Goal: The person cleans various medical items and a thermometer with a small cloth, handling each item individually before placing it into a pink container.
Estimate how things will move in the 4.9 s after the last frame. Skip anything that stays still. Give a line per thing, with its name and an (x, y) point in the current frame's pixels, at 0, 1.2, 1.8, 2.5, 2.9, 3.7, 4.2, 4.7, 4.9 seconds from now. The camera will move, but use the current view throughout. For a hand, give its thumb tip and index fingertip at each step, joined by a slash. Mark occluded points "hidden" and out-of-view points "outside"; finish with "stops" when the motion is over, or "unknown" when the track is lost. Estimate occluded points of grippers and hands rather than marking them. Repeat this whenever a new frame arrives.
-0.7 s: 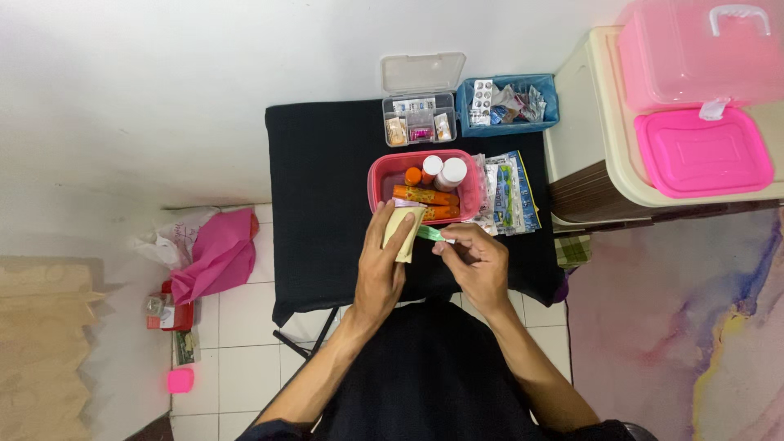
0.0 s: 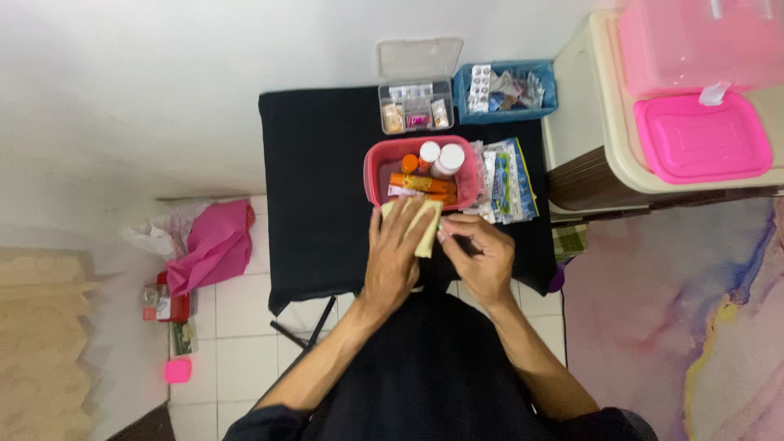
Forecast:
small yellow cloth: (416, 225) (393, 217) (367, 225) (399, 221) (395, 212) (353, 209) (344, 217) (336, 217) (336, 217)
small green ointment tube: hidden (413, 225) (413, 233) (423, 218) (417, 225) (417, 214) (410, 217) (432, 188) (433, 192)
left hand: (407, 253)/(432, 213) (380, 236)/(392, 198) (359, 237)/(365, 206) (383, 235)/(389, 198) (391, 226)/(394, 189) (350, 211)/(354, 185) (341, 208)/(319, 183) (412, 195)/(418, 184) (424, 188)/(423, 183)
right hand: (442, 236)/(444, 225) (447, 231)/(448, 225) (419, 243)/(421, 235) (429, 225)/(433, 222) (424, 232)/(427, 226) (422, 223)/(423, 217) (401, 225)/(406, 184) (453, 202)/(465, 179) (492, 189)/(496, 177)

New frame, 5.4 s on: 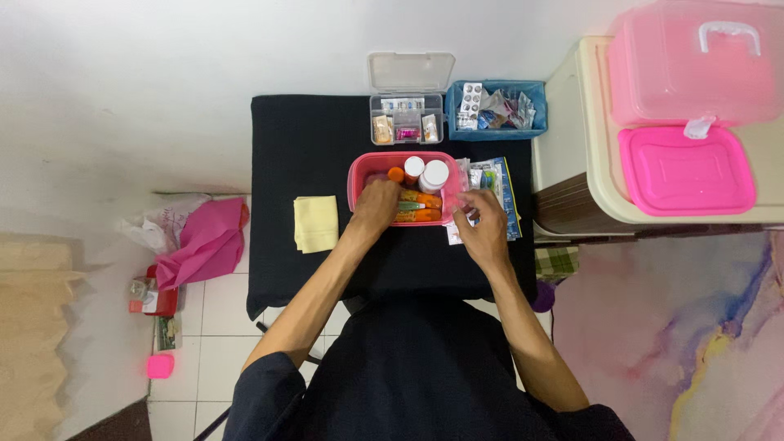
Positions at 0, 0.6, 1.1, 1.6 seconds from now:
open pink container with medicine bottles: (405, 189) (407, 189) (378, 183) (289, 118)
left hand: (392, 193)/(398, 194) (358, 183)/(346, 168) (324, 196)/(313, 174) (242, 133)/(231, 116)
right hand: (454, 210)/(457, 197) (452, 199)/(462, 181) (429, 198)/(439, 172) (338, 126)/(344, 103)

